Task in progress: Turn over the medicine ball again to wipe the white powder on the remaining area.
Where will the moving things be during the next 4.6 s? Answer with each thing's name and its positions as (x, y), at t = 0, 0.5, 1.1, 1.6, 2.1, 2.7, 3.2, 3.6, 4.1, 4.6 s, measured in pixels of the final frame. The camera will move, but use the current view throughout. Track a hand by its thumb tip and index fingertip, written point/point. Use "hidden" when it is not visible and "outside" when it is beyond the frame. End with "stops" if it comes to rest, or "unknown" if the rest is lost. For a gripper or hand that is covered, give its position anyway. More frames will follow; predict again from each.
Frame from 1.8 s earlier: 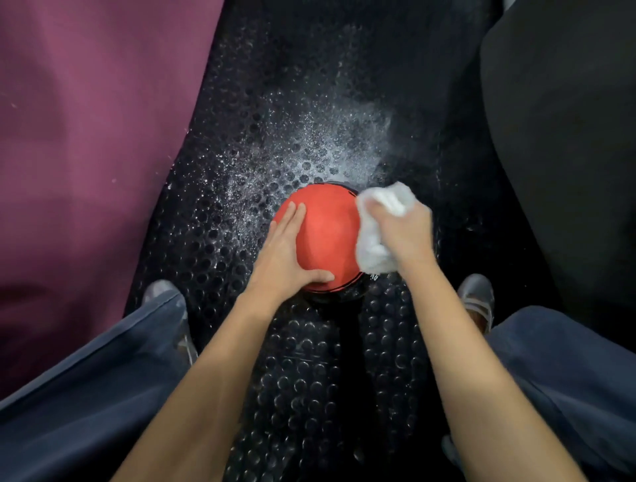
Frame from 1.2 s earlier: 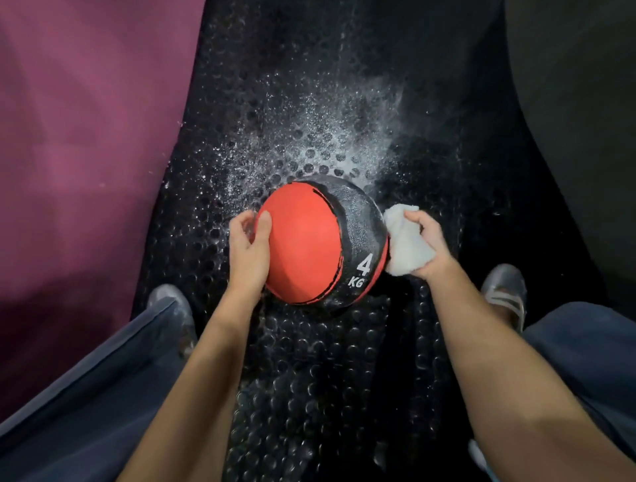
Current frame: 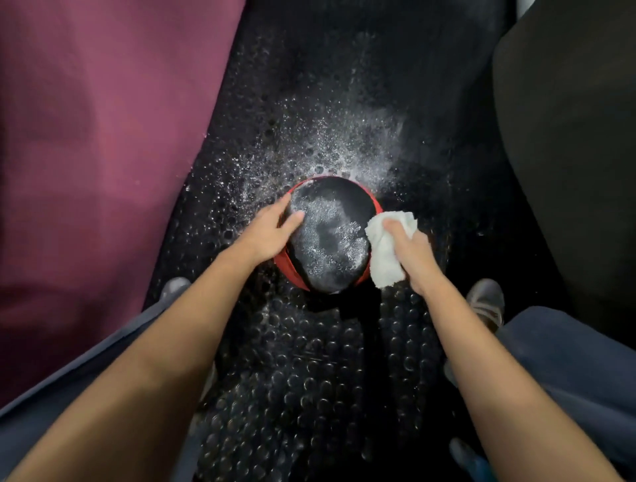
red and black medicine ball: (329, 235) (339, 240) (342, 256) (343, 255) (343, 255) (345, 254) (346, 254) (343, 254) (347, 250) (347, 246)
white cloth: (387, 246) (399, 208) (399, 221) (378, 215) (360, 219) (362, 225) (371, 219) (378, 226) (379, 219) (381, 215)
left hand: (311, 206)/(290, 190) (347, 248)/(297, 204) (357, 269)/(303, 213) (362, 268)/(305, 213) (359, 269)/(301, 215) (361, 266)/(303, 213) (361, 266)/(305, 210) (358, 264)/(304, 207) (356, 269)/(310, 201) (356, 263)/(307, 197)
right hand: (388, 221)/(386, 226) (383, 189)/(401, 191) (387, 212)/(392, 203) (379, 205)/(372, 194) (367, 208)/(355, 197) (372, 214)/(362, 211) (378, 212)/(369, 206) (383, 216)/(380, 212) (385, 208)/(383, 201) (388, 204)/(387, 195)

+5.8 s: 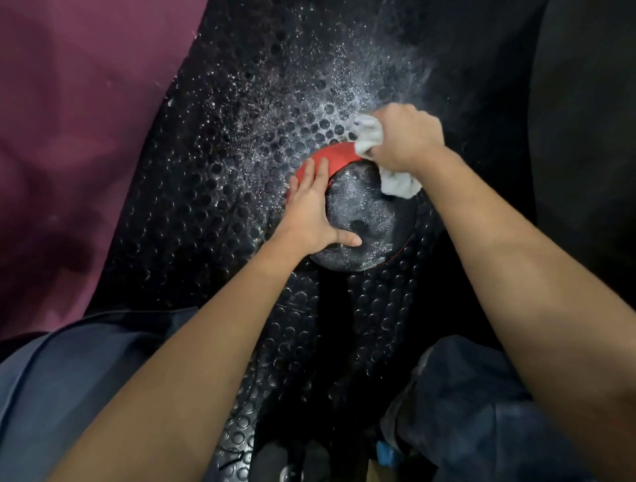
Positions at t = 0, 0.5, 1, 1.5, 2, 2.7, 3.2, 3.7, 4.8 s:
red and black medicine ball: (353, 207) (353, 209) (355, 209) (355, 207) (354, 208) (356, 207) (354, 206) (357, 204) (361, 195)
white cloth: (378, 152) (384, 162) (389, 170) (387, 164) (382, 167) (381, 166) (365, 159) (371, 155) (378, 166)
left hand: (361, 239)/(320, 153) (364, 244)/(324, 156) (366, 245)/(327, 154) (367, 238)/(328, 149) (360, 236)/(324, 148) (360, 241)/(326, 149) (361, 238)/(327, 146) (359, 235)/(330, 141) (365, 227)/(333, 137)
right hand: (377, 142)/(371, 132) (381, 150)/(381, 141) (392, 160)/(389, 150) (387, 155)/(386, 148) (379, 158)/(381, 149) (376, 153)/(386, 141) (374, 148)/(370, 139) (380, 144)/(378, 129) (394, 150)/(386, 140)

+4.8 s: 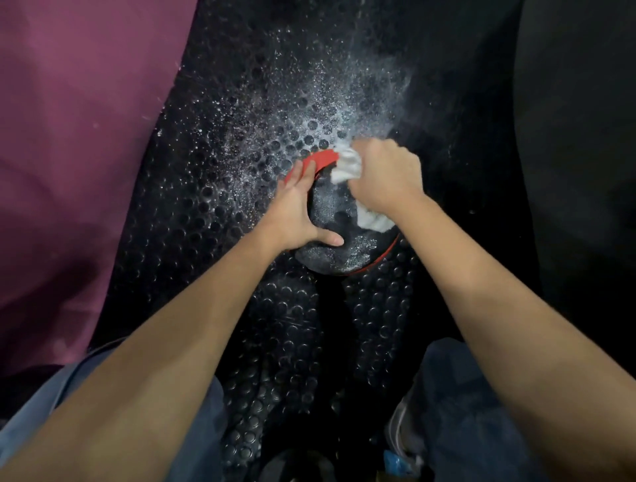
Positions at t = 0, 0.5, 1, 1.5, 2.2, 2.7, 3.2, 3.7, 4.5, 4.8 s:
red and black medicine ball: (341, 212) (342, 208) (345, 206) (345, 207) (346, 212) (345, 213) (342, 217) (346, 220) (352, 217) (343, 217)
white cloth: (354, 183) (341, 180) (347, 165) (356, 164) (352, 171) (352, 167) (342, 176) (346, 174) (386, 182) (367, 181)
left hand: (346, 243)/(310, 157) (357, 238)/(317, 155) (367, 234)/(326, 154) (364, 235)/(327, 148) (358, 233)/(324, 148) (354, 232)/(320, 148) (355, 235)/(314, 153) (377, 245)/(329, 164) (365, 239)/(329, 154) (352, 240)/(315, 155)
right hand: (367, 167)/(359, 157) (353, 166)/(343, 155) (357, 153)/(350, 146) (360, 156)/(354, 145) (353, 162)/(351, 151) (353, 156)/(353, 141) (349, 166)/(345, 152) (358, 160)/(352, 145) (376, 169)/(387, 166) (358, 169)/(367, 168)

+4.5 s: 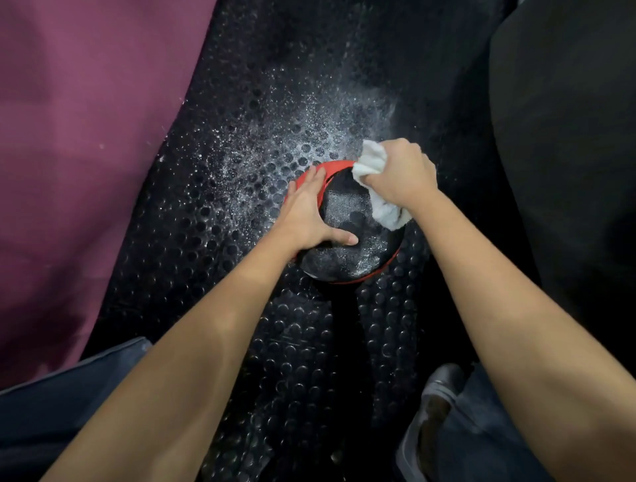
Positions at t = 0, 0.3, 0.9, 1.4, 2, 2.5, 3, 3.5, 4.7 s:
red and black medicine ball: (345, 222) (335, 222) (331, 224) (333, 221) (328, 220) (333, 225) (332, 226) (332, 223) (330, 221)
white cloth: (375, 185) (356, 184) (371, 190) (374, 194) (366, 197) (399, 211) (373, 198) (339, 187) (397, 212)
left hand: (358, 241)/(320, 164) (345, 242)/(306, 166) (337, 247)/(291, 176) (339, 242)/(293, 173) (333, 241)/(287, 174) (342, 247)/(306, 173) (342, 247)/(304, 174) (345, 245)/(302, 174) (342, 235)/(297, 173)
right hand: (365, 173)/(374, 169) (347, 173)/(356, 171) (369, 180)/(365, 172) (370, 183)/(369, 175) (369, 190)/(367, 188) (388, 198)/(393, 195) (366, 186)/(367, 181) (341, 173)/(337, 160) (389, 195)/(398, 198)

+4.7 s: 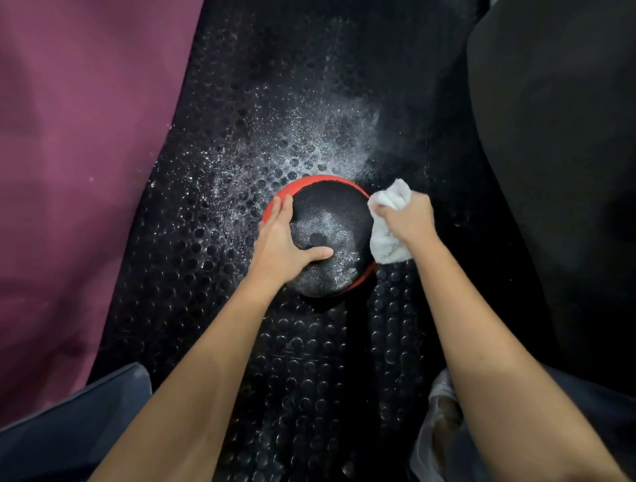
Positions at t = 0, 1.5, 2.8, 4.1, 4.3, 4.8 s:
red and black medicine ball: (321, 236) (322, 233) (319, 231) (306, 230) stops
white cloth: (387, 222) (340, 212) (336, 245) (324, 218) (328, 249) (320, 210)
left hand: (334, 249)/(285, 191) (339, 268)/(318, 180) (325, 268)/(305, 181) (317, 256)/(276, 180) (319, 258)/(277, 183) (319, 263)/(276, 184)
right hand: (377, 206)/(386, 208) (347, 199)/(345, 203) (342, 233)/(338, 240) (329, 208)/(331, 213) (332, 239)/(329, 239) (327, 196)/(334, 206)

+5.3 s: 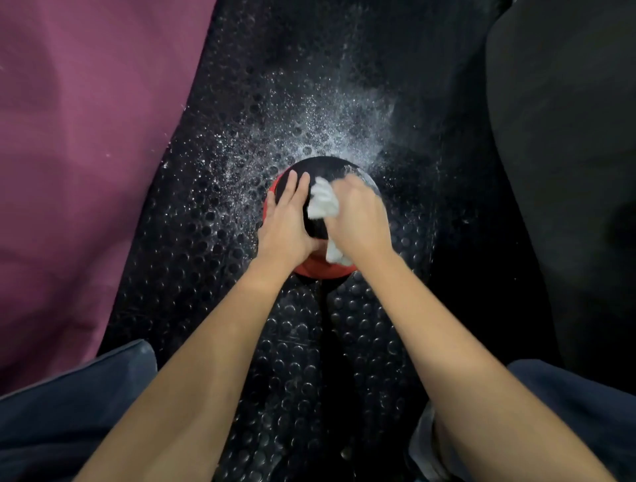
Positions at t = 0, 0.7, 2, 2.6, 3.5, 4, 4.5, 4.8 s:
red and black medicine ball: (324, 218) (327, 220) (316, 231) stops
white cloth: (326, 214) (354, 196) (334, 199) (341, 199) (330, 210) (349, 191) (344, 195) (361, 191)
left hand: (328, 243)/(302, 172) (345, 252)/(311, 171) (320, 249)/(293, 175) stops
right hand: (338, 203)/(333, 203) (349, 183)/(362, 191) (324, 188)/(341, 194) (338, 186)/(349, 192) (329, 201)/(339, 203) (344, 179)/(355, 182) (334, 185)/(350, 187) (350, 178)/(363, 183)

